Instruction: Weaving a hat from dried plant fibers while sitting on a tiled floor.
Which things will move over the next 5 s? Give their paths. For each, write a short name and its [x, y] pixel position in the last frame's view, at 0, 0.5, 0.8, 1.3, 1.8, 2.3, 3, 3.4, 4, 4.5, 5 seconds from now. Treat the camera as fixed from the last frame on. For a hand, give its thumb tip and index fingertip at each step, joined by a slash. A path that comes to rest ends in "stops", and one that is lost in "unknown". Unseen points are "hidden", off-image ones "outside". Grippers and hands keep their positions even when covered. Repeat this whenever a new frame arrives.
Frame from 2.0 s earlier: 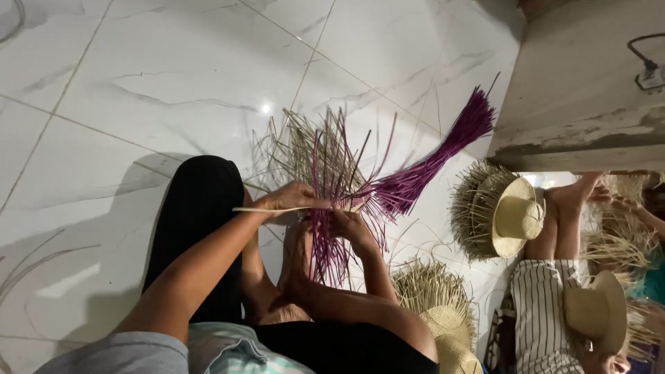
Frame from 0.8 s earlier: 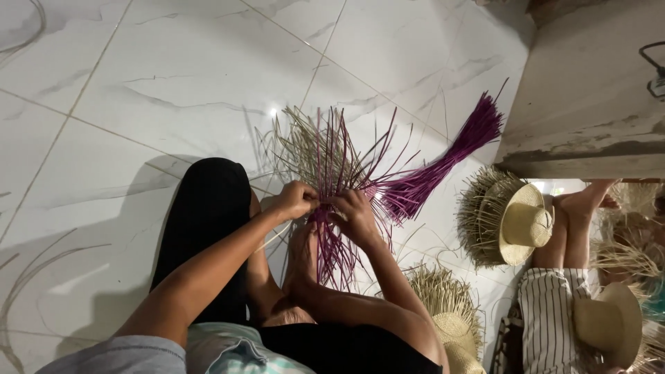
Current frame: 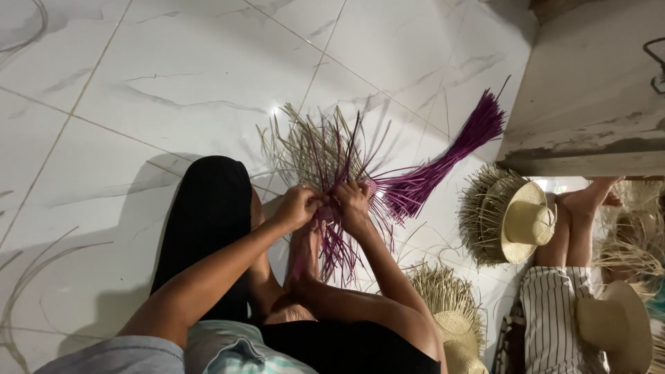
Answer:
right hand: [326, 197]/[329, 195] [322, 195]/[331, 196] [322, 195]/[331, 194] [326, 196]/[335, 190] [328, 208]/[327, 208] [326, 198]/[335, 196] [330, 202]/[338, 203] [337, 195]/[335, 196] [332, 193]/[342, 192] [336, 203]/[336, 200] [329, 209]/[335, 208]

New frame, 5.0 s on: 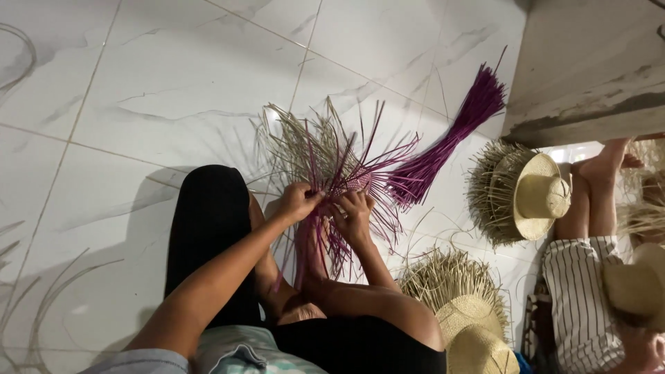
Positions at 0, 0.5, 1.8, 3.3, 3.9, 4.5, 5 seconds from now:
left hand: [322, 193]/[315, 202] [329, 191]/[314, 201] [330, 199]/[320, 213] [315, 204]/[314, 200] [318, 201]/[317, 198] stops
right hand: [325, 205]/[331, 203] [320, 228]/[318, 221] [330, 203]/[334, 200] [333, 206]/[330, 210] [317, 203]/[320, 196] [323, 196]/[330, 198] [319, 193]/[328, 190]

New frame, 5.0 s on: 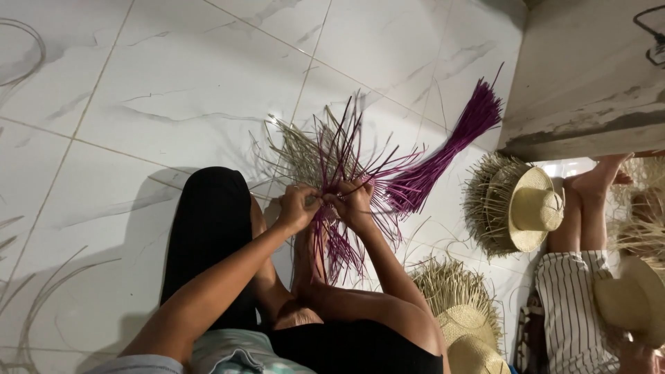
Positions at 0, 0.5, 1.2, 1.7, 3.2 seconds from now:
partly woven purple and straw hat: [343, 192] [344, 192] [344, 192] [346, 193] [359, 194]
left hand: [321, 201]/[319, 197] [325, 204]/[323, 199] [325, 206]/[323, 203] [325, 203]/[322, 204] [335, 193]/[326, 202]
right hand: [321, 197]/[330, 194] [328, 201]/[328, 204] [330, 199]/[335, 201] [327, 207]/[333, 211] [316, 231]/[324, 219]

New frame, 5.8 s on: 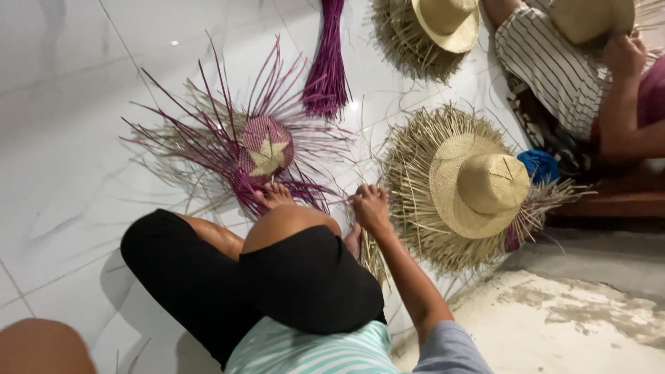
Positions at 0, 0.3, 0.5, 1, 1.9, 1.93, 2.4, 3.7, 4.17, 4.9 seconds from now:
single purple fiber strand: hidden hidden hidden [281, 181] [243, 210] [243, 210] [250, 198] hidden hidden hidden
single pale straw strand: hidden hidden hidden hidden hidden hidden [370, 209] [269, 149] [274, 143] hidden
right hand: [356, 200]/[356, 198] [351, 201]/[352, 197] [376, 158]/[373, 156] [287, 183]/[291, 183] [413, 147]/[417, 158] [416, 150]/[419, 162] [375, 206]/[373, 205] [272, 150]/[278, 152] [351, 126]/[350, 128] [403, 103]/[400, 109]

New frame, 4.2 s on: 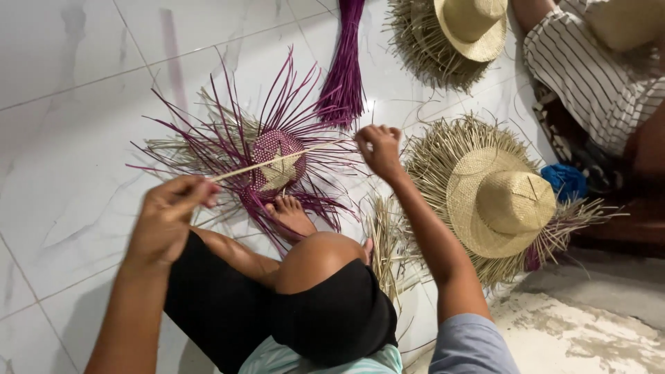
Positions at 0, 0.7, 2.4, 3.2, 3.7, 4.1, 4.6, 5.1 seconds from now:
single purple fiber strand: hidden hidden hidden [181, 234] outside [39, 314] [123, 312] [221, 341]
single pale straw strand: [275, 160] hidden hidden hidden hidden hidden [200, 259] [208, 232]
left hand: [203, 184]/[208, 185] outside [252, 240]/[249, 243] [185, 248]/[186, 253] [48, 356]/[54, 345] [99, 343]/[106, 337] [146, 336]/[152, 332] [208, 341]/[195, 334]
right hand: [358, 135]/[357, 138] [414, 110]/[411, 116] unknown

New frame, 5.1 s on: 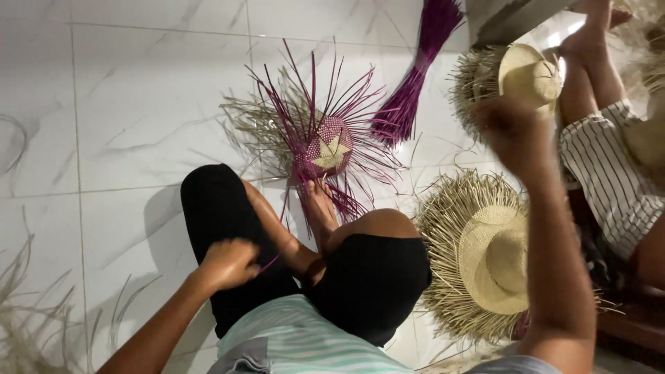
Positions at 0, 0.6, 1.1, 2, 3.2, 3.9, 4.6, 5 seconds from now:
single pale straw strand: [326, 152] [338, 135] [310, 144] [296, 147] [295, 131] [285, 136] hidden hidden
left hand: [255, 261]/[246, 251] [303, 151]/[300, 152] [260, 171]/[262, 173] [283, 159]/[285, 162] [236, 142]/[241, 144] [264, 146]/[269, 148] [248, 169]/[252, 168] [279, 255]/[279, 257]
right hand: [478, 113]/[474, 112] [367, 124]/[371, 124] [394, 119]/[393, 113] [309, 142]/[312, 140] [352, 134]/[350, 131] [380, 151]/[381, 152] [393, 85]/[372, 77] [325, 126]/[319, 122]

